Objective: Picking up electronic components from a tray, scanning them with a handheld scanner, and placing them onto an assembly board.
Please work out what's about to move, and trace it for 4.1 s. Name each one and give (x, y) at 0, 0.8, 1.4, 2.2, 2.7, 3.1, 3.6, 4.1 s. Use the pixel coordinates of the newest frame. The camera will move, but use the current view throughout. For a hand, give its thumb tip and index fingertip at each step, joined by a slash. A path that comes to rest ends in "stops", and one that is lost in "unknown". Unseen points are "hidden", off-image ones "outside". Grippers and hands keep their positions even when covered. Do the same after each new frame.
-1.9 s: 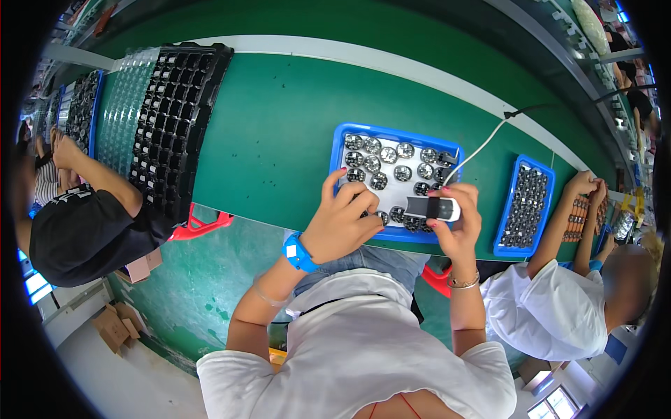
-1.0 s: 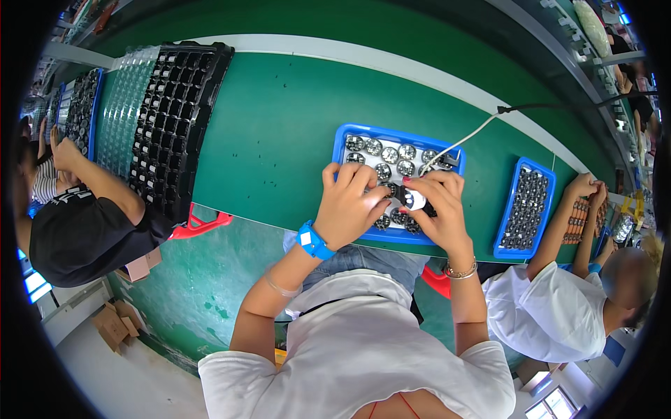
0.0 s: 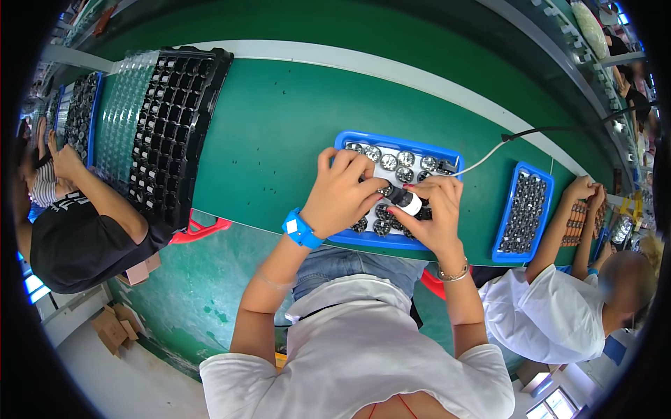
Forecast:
white and black corded handheld scanner: (404, 199) (430, 184) (422, 183) (401, 161) (383, 153) (383, 177) (382, 177) (394, 201)
left hand: (377, 196)/(381, 187) (390, 209)/(398, 197) (386, 184)/(389, 178) (358, 176)/(360, 163) (358, 162)/(358, 155) (349, 165)/(355, 154) (357, 183)/(360, 176) (357, 179)/(359, 172)
right hand: (391, 211)/(410, 191) (424, 194)/(445, 170) (414, 196)/(427, 171) (396, 179)/(408, 152) (380, 169)/(390, 144) (375, 190)/(381, 166) (375, 191)/(381, 167) (384, 212)/(398, 188)

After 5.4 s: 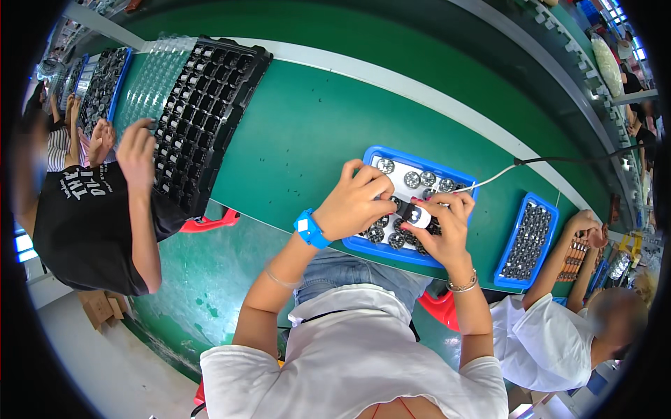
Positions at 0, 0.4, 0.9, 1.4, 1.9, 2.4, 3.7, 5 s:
white and black corded handheld scanner: (412, 214) (427, 211) (415, 231) (412, 223) (420, 213) (419, 237) (413, 228) (413, 247)
left hand: (387, 216)/(390, 212) (397, 207)/(400, 202) (375, 221)/(382, 216) (381, 225)/(380, 219) (391, 215)/(390, 211) (387, 239)/(388, 234) (389, 230)/(387, 224) (387, 250)/(387, 242)
right hand: (402, 230)/(417, 205) (418, 226)/(435, 206) (404, 244)/(420, 223) (405, 234)/(411, 211) (414, 227)/(428, 207) (410, 248)/(423, 228) (400, 240)/(413, 217) (398, 259)/(413, 235)

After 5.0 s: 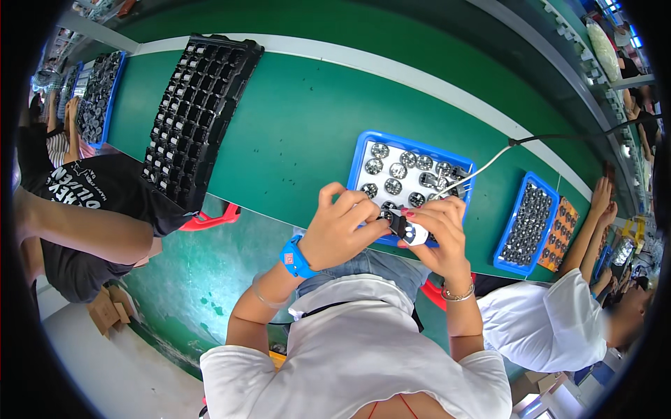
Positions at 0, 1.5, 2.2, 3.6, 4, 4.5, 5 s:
white and black corded handheld scanner: (410, 230) (513, 272) (517, 232) (471, 175) (481, 183) (503, 189) (473, 188)
blue tray of round components: (410, 191) (478, 65) (480, 61) (517, 48) stops
blue tray of round components: (527, 224) (527, 224) (527, 224) (407, 161) stops
left hand: (384, 235)/(383, 227) (439, 80)/(444, 38) (440, 37)/(431, 15) (451, 172)/(458, 165) (454, 179)/(467, 163) (437, 163)/(446, 161) (455, 191)/(454, 182)
right hand: (395, 244)/(409, 218) (521, 290)/(522, 275) (530, 242)/(527, 230) (461, 182)/(477, 161) (472, 189)/(489, 170) (509, 197)/(517, 183) (461, 194)/(477, 176)

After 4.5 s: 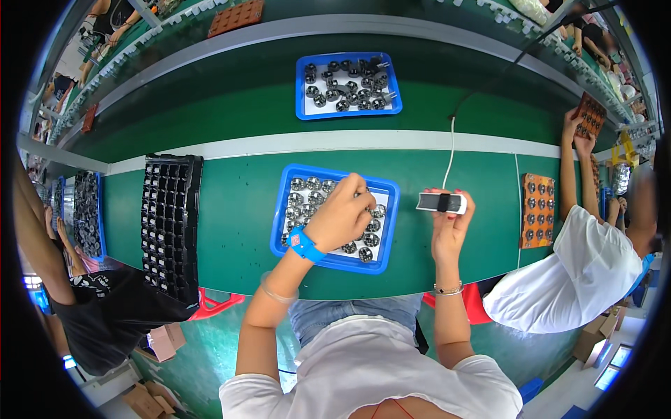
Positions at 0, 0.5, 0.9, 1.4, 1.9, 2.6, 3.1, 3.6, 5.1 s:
white and black corded handheld scanner: (442, 203) (412, 215) (420, 214) (427, 219) (408, 228) (414, 237) (408, 238) (410, 233) (441, 216)
left hand: (365, 208)/(372, 202) (392, 225)/(386, 218) (392, 233)/(398, 215) (370, 231)/(373, 221) (384, 240)/(381, 231) (371, 254)/(380, 239) (372, 250)/(386, 236) (377, 247)/(383, 228) (355, 241)/(363, 224)
right hand: (450, 209)/(457, 190) (402, 225)/(410, 203) (424, 221)/(427, 201) (431, 227)/(437, 204) (398, 238)/(406, 217) (407, 247)/(416, 227) (400, 248)/(408, 228) (403, 243)/(412, 220) (453, 220)/(457, 201)

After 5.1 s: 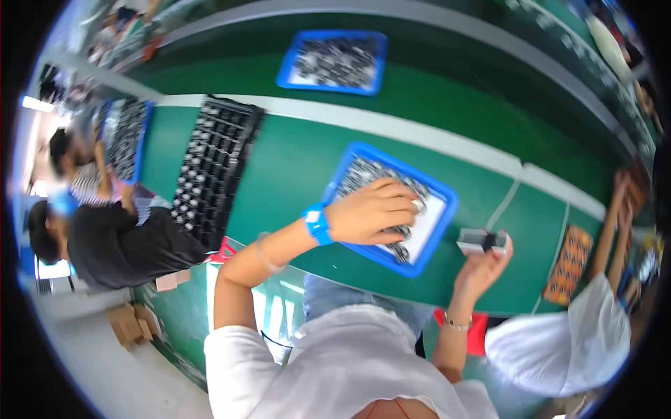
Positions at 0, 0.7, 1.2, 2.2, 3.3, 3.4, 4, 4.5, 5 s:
white and black corded handheld scanner: (483, 242) (441, 268) (463, 246) (447, 213) (452, 235) (453, 233) (445, 243) (476, 256) (450, 262)
blue tray of round components: (388, 208) (388, 208) (388, 208) (391, 223) (406, 236) stops
left hand: (401, 241)/(414, 227) (412, 271)/(426, 255) (380, 196)/(388, 179) (357, 196)/(362, 167) (437, 227)/(438, 219) (433, 236)/(435, 228) (427, 230)/(433, 224) (429, 247)/(431, 242) (428, 264)/(428, 257)
right hand: (493, 250)/(502, 233) (426, 274)/(443, 256) (466, 255)/(477, 240) (439, 224)/(449, 206) (446, 243)/(458, 227) (448, 242)/(460, 226) (444, 252)/(449, 235) (476, 264)/(486, 247) (444, 270)/(457, 254)

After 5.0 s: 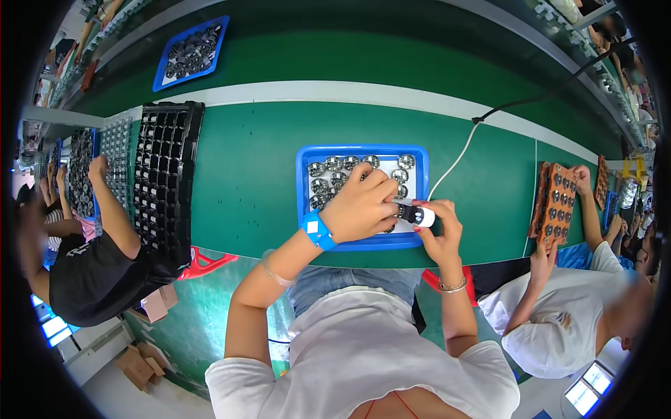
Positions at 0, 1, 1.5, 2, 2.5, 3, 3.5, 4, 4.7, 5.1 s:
white and black corded handheld scanner: (416, 215) (459, 237) (462, 243) (473, 229) (462, 228) (438, 175) (402, 160) (415, 161) (406, 180) (406, 178)
left hand: (393, 222)/(391, 214) (422, 246)/(420, 237) (427, 245)/(423, 238) (431, 247)/(427, 241) (432, 246)/(429, 238) (413, 238)/(412, 227) (377, 175)/(373, 167) (387, 169)/(384, 165) stops
right hand: (412, 225)/(422, 206) (432, 239)/(452, 224) (438, 238)/(455, 234) (449, 240)/(475, 214) (466, 234)/(468, 211) (425, 190)/(436, 163) (397, 174)/(405, 150) (410, 172)/(419, 151) (396, 195)/(403, 168) (397, 195)/(407, 169)

